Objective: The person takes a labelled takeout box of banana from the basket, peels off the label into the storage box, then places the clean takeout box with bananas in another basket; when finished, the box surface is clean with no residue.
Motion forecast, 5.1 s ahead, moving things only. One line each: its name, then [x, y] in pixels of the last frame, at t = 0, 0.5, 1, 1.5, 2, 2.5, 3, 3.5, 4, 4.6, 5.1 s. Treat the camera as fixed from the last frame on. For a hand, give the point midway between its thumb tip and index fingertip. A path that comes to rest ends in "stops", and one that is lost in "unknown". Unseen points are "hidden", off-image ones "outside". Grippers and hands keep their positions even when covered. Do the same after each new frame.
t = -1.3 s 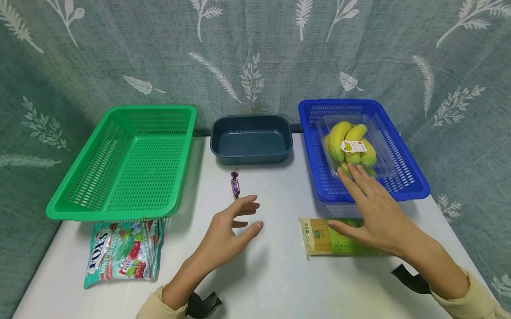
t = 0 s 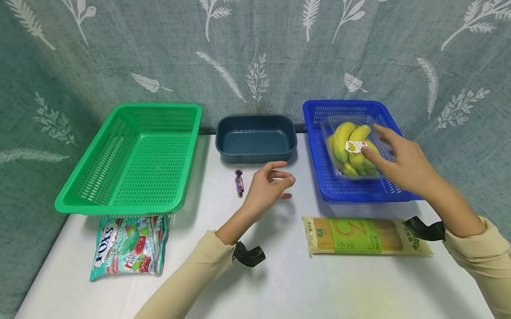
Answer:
clear plastic box of bananas: [358, 149] [358, 149] [358, 149] [358, 149] [360, 148] [354, 148] [351, 148] [352, 143] [358, 130] [355, 121] [335, 116]
white banana label sticker: [357, 147] [357, 147] [357, 147] [357, 147] [358, 148] [350, 147] [347, 147] [349, 142] [357, 128] [353, 119] [332, 117]
left hand: [284, 171] [297, 166] [307, 164] [310, 167] [310, 167] [311, 168] [311, 168] [310, 168] [311, 168] [307, 163] [303, 157]
right hand: [359, 138] [366, 122] [369, 116] [368, 113] [366, 118] [356, 130] [358, 133] [365, 127] [378, 115] [378, 103] [358, 98]

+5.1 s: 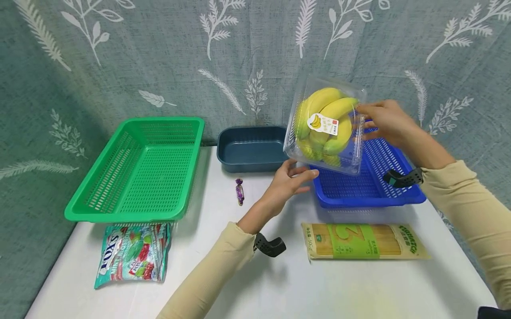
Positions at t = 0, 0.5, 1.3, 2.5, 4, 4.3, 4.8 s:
clear plastic box of bananas: [326, 123] [308, 126] [291, 139] [281, 158] [252, 207] [251, 217] [249, 230]
white banana label sticker: [323, 124] [304, 125] [282, 133] [270, 144] [240, 192] [238, 203] [237, 216]
left hand: [299, 163] [279, 149] [252, 149] [231, 151] [204, 198] [202, 208] [202, 221]
right hand: [349, 107] [333, 117] [330, 122] [313, 145] [287, 196] [283, 205] [281, 220]

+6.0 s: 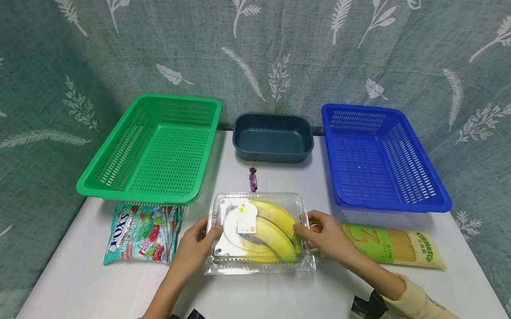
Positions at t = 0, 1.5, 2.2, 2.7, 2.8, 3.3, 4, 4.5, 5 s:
right hand: [288, 224] [263, 195] [241, 200] [234, 201] [233, 201] [234, 203] [239, 205] [238, 202] [240, 206]

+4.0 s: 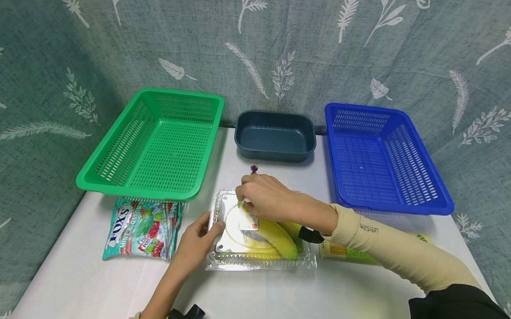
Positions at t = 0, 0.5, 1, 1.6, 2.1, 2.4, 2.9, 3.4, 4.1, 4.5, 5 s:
white banana label sticker: [248, 217] [249, 219] [249, 221] [246, 224] hidden hidden hidden hidden [259, 214] [261, 216] [258, 222]
right hand: [240, 203] [239, 201] [242, 205] [241, 210] [238, 218] [237, 225] [239, 228] [236, 234] [238, 240] [239, 243] [235, 235]

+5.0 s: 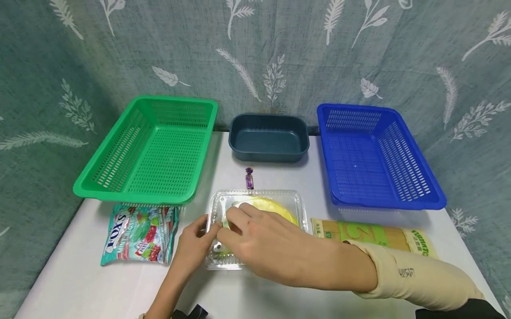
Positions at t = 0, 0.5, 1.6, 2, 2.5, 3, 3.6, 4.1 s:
white banana label sticker: [250, 222] [245, 229] [282, 192] [287, 178] [293, 155] [293, 146] [284, 138] [285, 137]
left hand: [213, 217] [212, 215] [218, 187] [222, 161] [233, 132] [230, 125] [227, 129] [228, 133]
right hand: [226, 235] [243, 220] [275, 191] [283, 172] [289, 149] [287, 138] [278, 130] [279, 128]

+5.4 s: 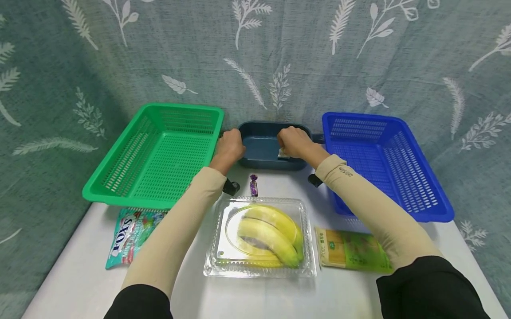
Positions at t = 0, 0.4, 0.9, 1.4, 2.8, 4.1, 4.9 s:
left hand: [236, 145] [235, 145] [236, 145] [233, 143] [231, 137] [220, 203] [210, 216]
right hand: [276, 148] [273, 150] [273, 147] [273, 144] [290, 149] [299, 207] [297, 220]

